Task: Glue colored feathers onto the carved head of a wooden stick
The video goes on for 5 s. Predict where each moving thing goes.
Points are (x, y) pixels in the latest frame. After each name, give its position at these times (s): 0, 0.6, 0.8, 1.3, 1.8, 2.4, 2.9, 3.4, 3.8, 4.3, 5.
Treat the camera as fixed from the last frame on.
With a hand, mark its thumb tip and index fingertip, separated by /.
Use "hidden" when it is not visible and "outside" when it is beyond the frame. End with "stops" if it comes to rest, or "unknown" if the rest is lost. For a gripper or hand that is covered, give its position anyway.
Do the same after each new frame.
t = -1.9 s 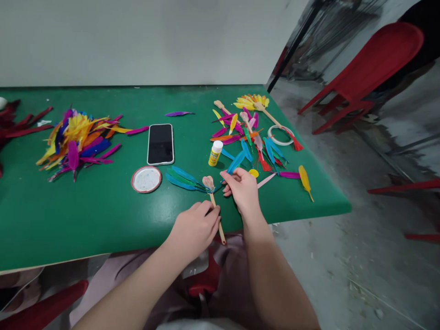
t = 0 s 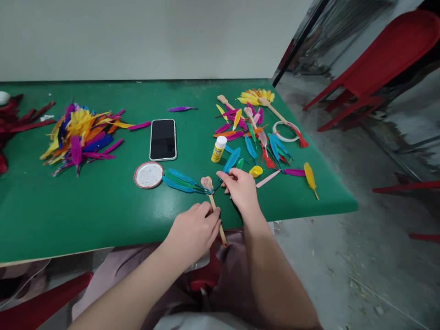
blue feather: (231, 162) (230, 162) (230, 162) (228, 161) (231, 160) (247, 166) (237, 163) (233, 163) (231, 163) (231, 161) (228, 162)
left hand: (218, 221)/(220, 211) (217, 218)/(219, 209) (214, 213)/(215, 206) (213, 209)/(213, 203) (213, 210)/(214, 203) (213, 211)/(214, 203) (212, 212)/(213, 202) (213, 213)/(214, 203) (213, 214)/(214, 203) (213, 214)/(214, 202) (211, 204)/(213, 195)
right hand: (217, 171)/(228, 183) (217, 170)/(227, 182) (217, 170)/(227, 182) (216, 170)/(224, 182) (218, 169)/(224, 180) (228, 170)/(224, 170) (226, 172)/(244, 154) (223, 174)/(224, 164) (223, 175)/(219, 173) stops

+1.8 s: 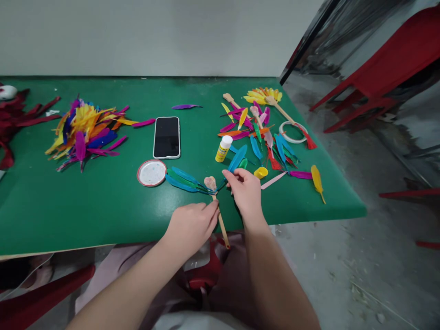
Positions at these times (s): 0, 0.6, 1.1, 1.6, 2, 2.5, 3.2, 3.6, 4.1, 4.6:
blue feather: (236, 160) (253, 167) (242, 164) (238, 163) (236, 164) (236, 162) (233, 162) (233, 163) (230, 168) (230, 168)
left hand: (216, 212)/(217, 204) (216, 212)/(217, 204) (215, 213)/(217, 203) (216, 214)/(217, 204) (216, 215)/(217, 203) (216, 215)/(217, 203) (215, 205)/(216, 195) stops
right hand: (223, 169)/(228, 181) (232, 171)/(229, 171) (231, 173)/(249, 155) (227, 175)/(228, 165) (227, 176)/(223, 173) (226, 174)/(223, 171) (225, 174)/(222, 171) (227, 173)/(225, 169) (236, 169)/(232, 167) (237, 168)/(234, 169)

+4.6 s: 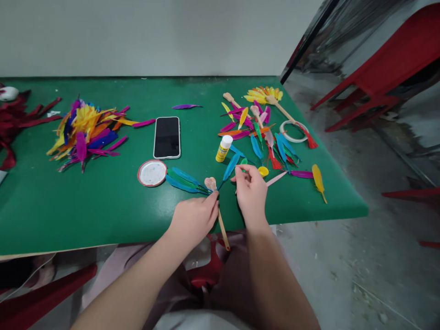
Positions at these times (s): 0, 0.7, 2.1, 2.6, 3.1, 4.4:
blue feather: (230, 168) (235, 163) (174, 172) (183, 168) (193, 174) (210, 192)
blue feather: (256, 148) (256, 148) (256, 148) (256, 148) (256, 148) (270, 149)
left hand: (215, 203)/(217, 194) (217, 201)/(219, 189) (195, 173)/(198, 171) (207, 165)/(203, 153) (214, 167)/(213, 159) (222, 182)/(226, 170)
right hand: (237, 168)/(235, 169) (235, 164)/(247, 146) unknown

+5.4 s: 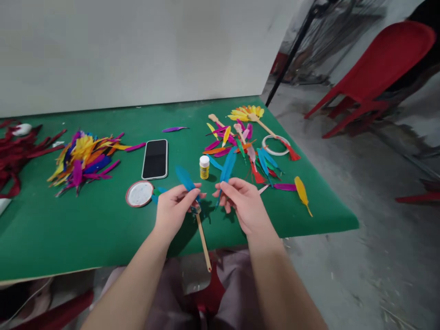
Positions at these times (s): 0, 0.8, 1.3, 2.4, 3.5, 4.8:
blue feather: (186, 181) (174, 177) (175, 177) (170, 177) (190, 236) (193, 217)
blue feather: (228, 168) (210, 183) (216, 185) (220, 186) (218, 189) (218, 189)
yellow glue stick: (204, 167) (204, 167) (204, 167) (204, 167) (239, 188) (270, 176)
left hand: (198, 188)/(200, 186) (183, 185)/(186, 183) (183, 186)/(186, 187) (182, 183)/(186, 183) (200, 214)/(214, 203) (199, 191)/(202, 193)
right hand: (219, 182)/(218, 189) (199, 193)/(206, 192) (204, 194)/(212, 187) (215, 194)/(225, 169) (242, 178)/(228, 178) (288, 165)/(251, 146)

